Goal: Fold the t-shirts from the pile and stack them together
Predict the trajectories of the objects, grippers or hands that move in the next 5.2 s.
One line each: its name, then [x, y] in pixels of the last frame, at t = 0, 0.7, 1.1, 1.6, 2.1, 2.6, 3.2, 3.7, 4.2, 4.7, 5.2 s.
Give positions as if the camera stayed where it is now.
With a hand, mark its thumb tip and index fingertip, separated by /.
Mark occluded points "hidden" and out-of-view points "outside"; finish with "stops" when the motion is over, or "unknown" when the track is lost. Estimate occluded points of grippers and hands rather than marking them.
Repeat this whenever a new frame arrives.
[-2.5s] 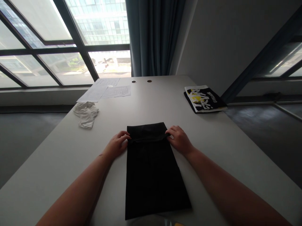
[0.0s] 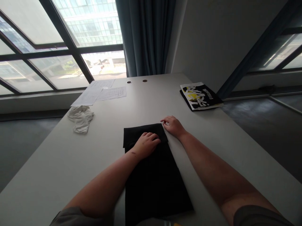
plain black t-shirt: [153, 171] [152, 170] [152, 171] [151, 172] [151, 172] [150, 172] [151, 171] [151, 169] [149, 173] [148, 168] [147, 164]
left hand: [157, 144]/[160, 143] [156, 145]/[158, 134] [136, 148]/[136, 137] [125, 142]/[127, 141] [124, 144]/[126, 142] [125, 149]/[129, 147] [126, 143]/[127, 136] [127, 145]/[127, 134] [125, 177]/[127, 160] [125, 206]/[136, 193] [120, 191]/[127, 183]
right hand: [164, 123]/[160, 123] [162, 136]/[165, 137] [163, 133]/[168, 139] [135, 147]/[131, 144] [137, 142]/[138, 143] [132, 139]/[127, 140] [128, 141]/[124, 132] [152, 137]/[150, 128] [170, 168]/[161, 161] [180, 191]/[164, 189] [177, 191]/[168, 187]

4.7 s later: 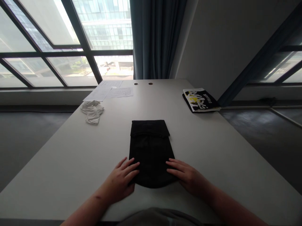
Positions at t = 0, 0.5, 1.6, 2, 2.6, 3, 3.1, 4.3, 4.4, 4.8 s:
plain black t-shirt: [151, 154] [152, 152] [155, 144] [153, 144] [157, 144] [151, 157] [152, 155] [191, 107] hidden hidden
left hand: [131, 183]/[141, 173] [127, 171]/[134, 165] [139, 132]/[141, 131] [137, 129]/[137, 131] [154, 141]/[153, 131] [154, 143]/[153, 139] [154, 142]/[153, 142] [151, 140]/[151, 143] stops
right hand: [178, 174]/[165, 171] [176, 172]/[169, 168] [166, 135]/[163, 129] [158, 139]/[157, 129] [166, 134]/[166, 130] [160, 142]/[161, 139] [161, 140]/[161, 134] [194, 95]/[191, 99] unknown

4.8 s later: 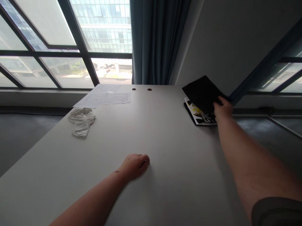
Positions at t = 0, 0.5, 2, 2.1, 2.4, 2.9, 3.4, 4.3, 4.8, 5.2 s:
crumpled white t-shirt: [82, 121] [82, 121] [112, 123] [126, 126] [159, 139] [149, 146] [138, 145] [138, 143] [141, 140] [142, 139]
left hand: [147, 161]/[148, 165] [146, 160]/[147, 162] [122, 138]/[126, 133] [132, 145]/[136, 138] [141, 166]/[147, 158] [123, 143]/[124, 148] [110, 137]/[108, 137] [110, 137]/[112, 139] unknown

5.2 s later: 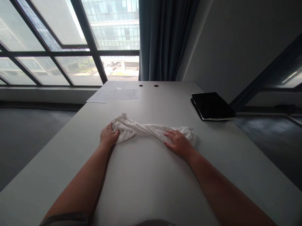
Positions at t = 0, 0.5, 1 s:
crumpled white t-shirt: [150, 131] [156, 144] [149, 145]
left hand: [118, 130]/[112, 123] [118, 129]/[111, 119] [133, 139]/[131, 137]
right hand: [167, 139]/[165, 135] [180, 140]/[181, 143] [156, 156]/[157, 153]

